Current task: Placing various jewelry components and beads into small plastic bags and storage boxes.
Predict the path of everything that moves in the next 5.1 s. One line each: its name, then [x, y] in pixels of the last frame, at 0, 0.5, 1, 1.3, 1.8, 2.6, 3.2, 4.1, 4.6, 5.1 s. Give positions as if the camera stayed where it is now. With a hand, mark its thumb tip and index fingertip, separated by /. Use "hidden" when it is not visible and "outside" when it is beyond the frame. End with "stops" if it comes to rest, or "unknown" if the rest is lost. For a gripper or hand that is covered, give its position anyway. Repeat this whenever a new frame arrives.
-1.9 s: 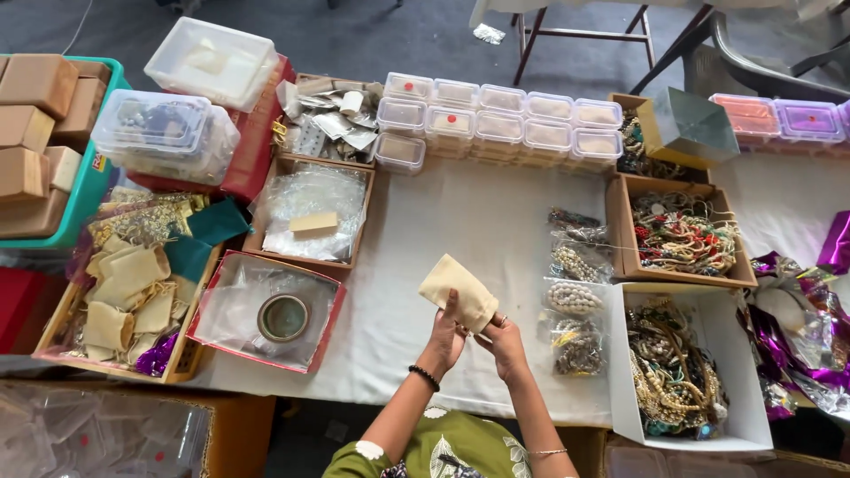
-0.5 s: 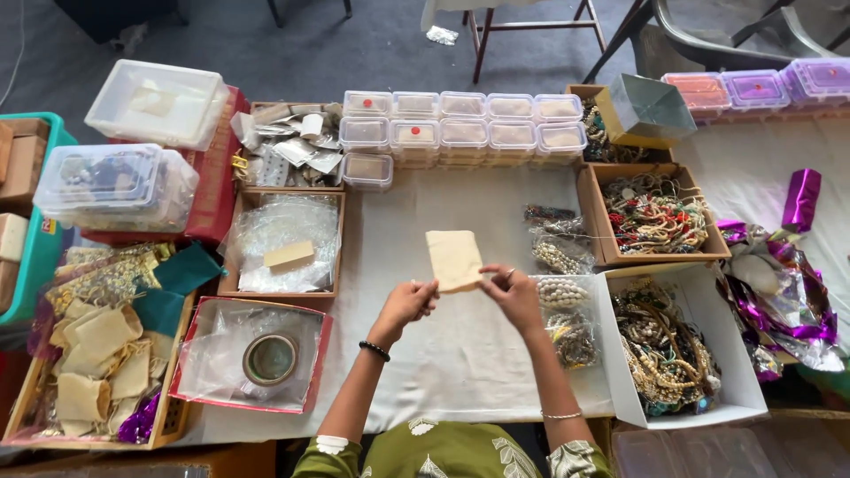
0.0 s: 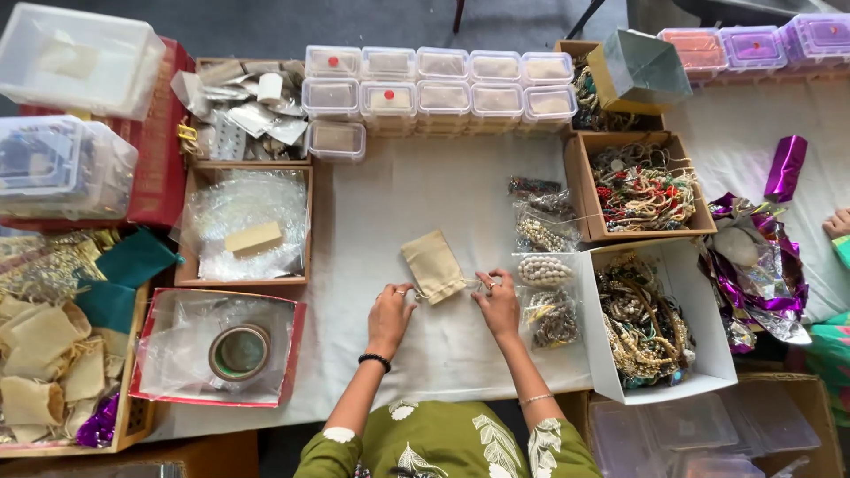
beige cloth drawstring pouch: [433, 266] [430, 266] [430, 262] [427, 262] [425, 258] [435, 270] [424, 289] [461, 281] [465, 308] [462, 313]
left hand: [414, 306]/[409, 287] [426, 289]/[424, 284] [431, 303]/[437, 290] [431, 288]/[433, 283] [429, 293]/[427, 277] [422, 266]/[411, 261] [392, 292]/[403, 291] outside [117, 470]/[113, 440] outside
right hand: [473, 295]/[476, 276] [458, 278]/[454, 270] [451, 288]/[450, 285] [452, 280]/[443, 271] [452, 279]/[442, 269] [442, 272]/[446, 261] [439, 295]/[437, 283] [468, 284]/[473, 286] [469, 315]/[476, 316] [468, 323]/[469, 320]

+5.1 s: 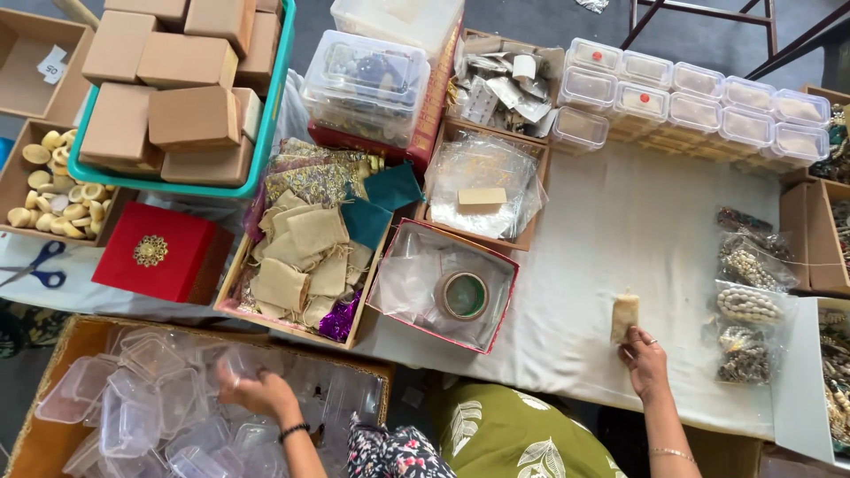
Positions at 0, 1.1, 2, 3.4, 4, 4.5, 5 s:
beige cloth drawstring pouch: [624, 319] [651, 325] [664, 305] [661, 311] [661, 301] [653, 307] [646, 313]
small clear plastic box with hinged lid: [239, 368] [628, 276] [665, 296] [662, 309] [661, 301] [652, 297] [648, 303]
left hand: [258, 367]/[223, 369] [615, 263]/[584, 251] [673, 300]/[656, 264] [655, 306]/[637, 278] [653, 307]/[633, 263] [646, 301]/[633, 275] [649, 306]/[634, 283]
right hand: [633, 329]/[629, 328] [662, 322]/[660, 310] [663, 301]/[668, 285] [673, 331]/[660, 302] [679, 322]/[664, 292] [678, 316]/[661, 293] [669, 312]/[661, 292]

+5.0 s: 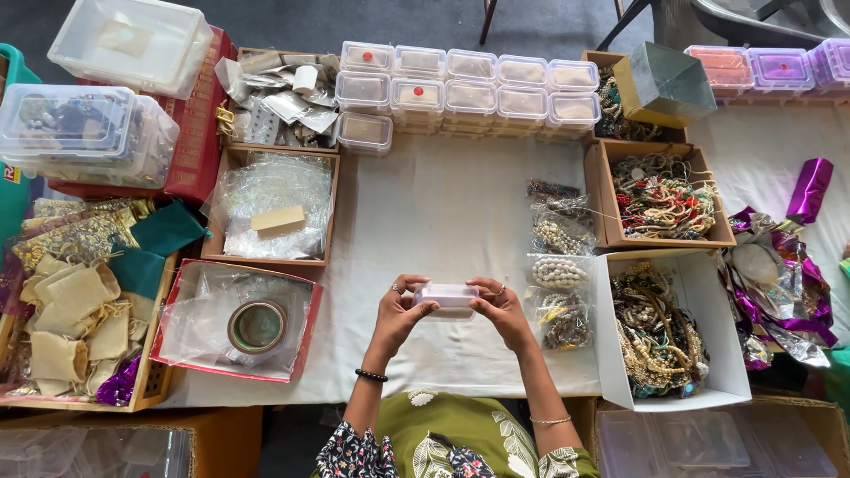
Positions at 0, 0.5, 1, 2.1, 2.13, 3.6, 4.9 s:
beige cloth drawstring pouch: [448, 309] [446, 315] [436, 318] [424, 297] [425, 293] hidden [446, 258]
small clear plastic box with hinged lid: [448, 299] [444, 307] [435, 311] [420, 291] [421, 287] [458, 270] [441, 260]
left hand: [439, 305]/[429, 283] [434, 301]/[422, 288] [423, 302]/[411, 294] [406, 283]/[396, 273] [405, 282]/[393, 266] [431, 288]/[433, 258] [435, 263]/[429, 225]
right hand: [471, 303]/[468, 284] [470, 295]/[468, 298] [457, 298]/[455, 300] [444, 284]/[441, 282] [447, 283]/[445, 280] [489, 289]/[495, 269] [464, 279]/[472, 279]

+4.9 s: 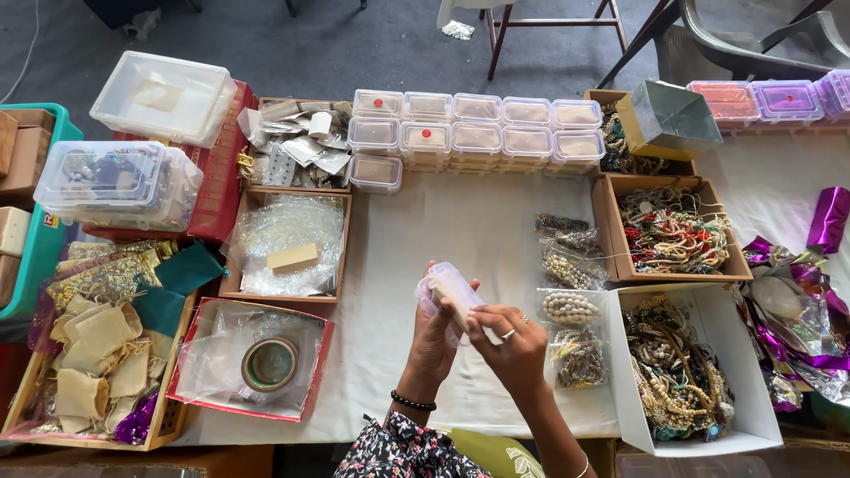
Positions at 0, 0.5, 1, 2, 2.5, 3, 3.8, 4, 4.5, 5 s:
beige cloth drawstring pouch: [453, 297] [455, 307] [445, 298] [459, 311] [461, 314] [463, 315] [441, 218] [434, 189] hidden hidden
small clear plastic box with hinged lid: [448, 299] [453, 305] [445, 295] [459, 312] [461, 317] [463, 318] [441, 218] [434, 189] [421, 185] [421, 185]
left hand: [441, 303]/[437, 263] [443, 302]/[435, 278] [437, 302]/[409, 281] [433, 313]/[432, 286] [429, 311]/[443, 293] [448, 341]/[449, 297] [407, 353]/[419, 358] [413, 355]/[424, 361] [396, 356]/[405, 363] [386, 353]/[394, 358]
right hand: [470, 319]/[477, 319] [507, 296]/[510, 295] [450, 339]/[483, 268] [494, 316]/[476, 312] [480, 338]/[471, 304] [485, 343]/[476, 298] [461, 236]/[443, 220] [450, 206]/[435, 189] [500, 269]/[502, 238] [647, 324]/[660, 325]

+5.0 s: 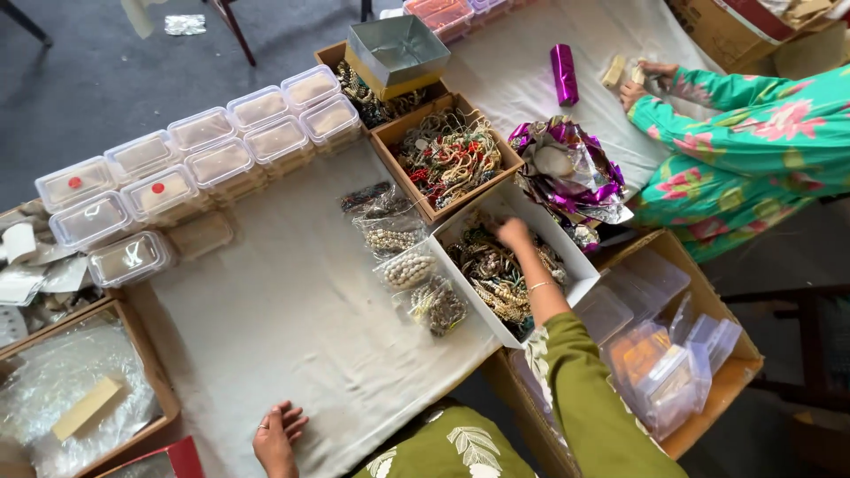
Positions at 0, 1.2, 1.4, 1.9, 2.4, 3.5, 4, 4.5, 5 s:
small pale pink beaded jewelry piece: hidden hidden hidden [485, 228] [360, 306] [379, 304] [377, 310] [362, 319] [344, 329]
small clear plastic bag: hidden hidden hidden hidden hidden hidden [89, 477] [217, 377] [308, 357]
spare small clear plastic bag: hidden hidden hidden hidden hidden hidden hidden [217, 379] [158, 438]
left hand: [277, 405]/[291, 402] [281, 406]/[292, 400] [284, 407]/[294, 400] [305, 360]/[314, 350] [328, 291]/[343, 282] [99, 469]/[97, 468] [86, 477]/outside [199, 388]/[206, 378] [133, 432]/[128, 429]
right hand: [487, 225]/[497, 219] [507, 225]/[509, 218] [513, 224]/[514, 221] [500, 222]/[499, 216] [369, 279]/[359, 280] [375, 288]/[364, 284] [370, 295]/[361, 290] [279, 353]/[272, 347] [316, 349]/[321, 348]

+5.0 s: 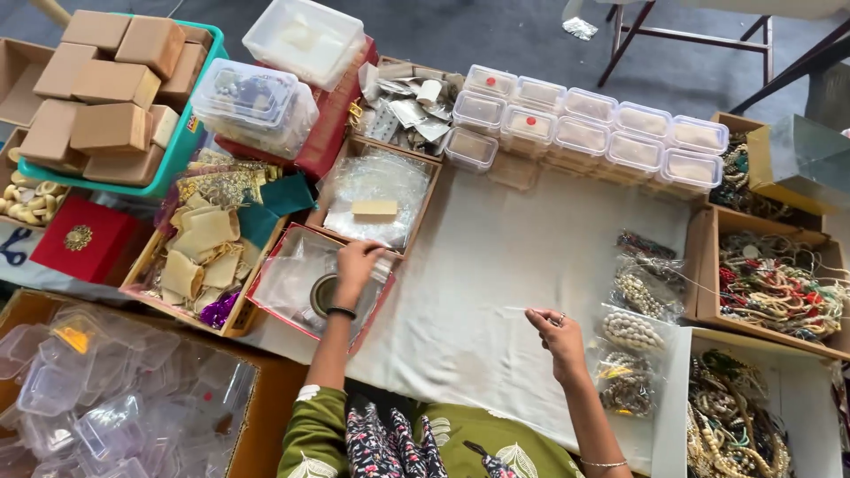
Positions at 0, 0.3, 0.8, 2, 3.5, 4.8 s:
small clear plastic bag: [515, 312] [506, 308] [516, 313] [533, 301] [531, 309] [538, 321]
spare small clear plastic bag: [385, 266] [363, 262] [368, 273] stops
left hand: [383, 249]/[381, 244] [359, 256]/[347, 242] [511, 311]/[509, 308] [514, 290]/[512, 261] [524, 293]/[521, 273] [539, 341]/[551, 306]
right hand: [528, 312]/[527, 315] [519, 307]/[519, 311] [523, 308]/[530, 310] [547, 316]/[548, 312] [549, 320]/[547, 321] [538, 322]/[543, 329]

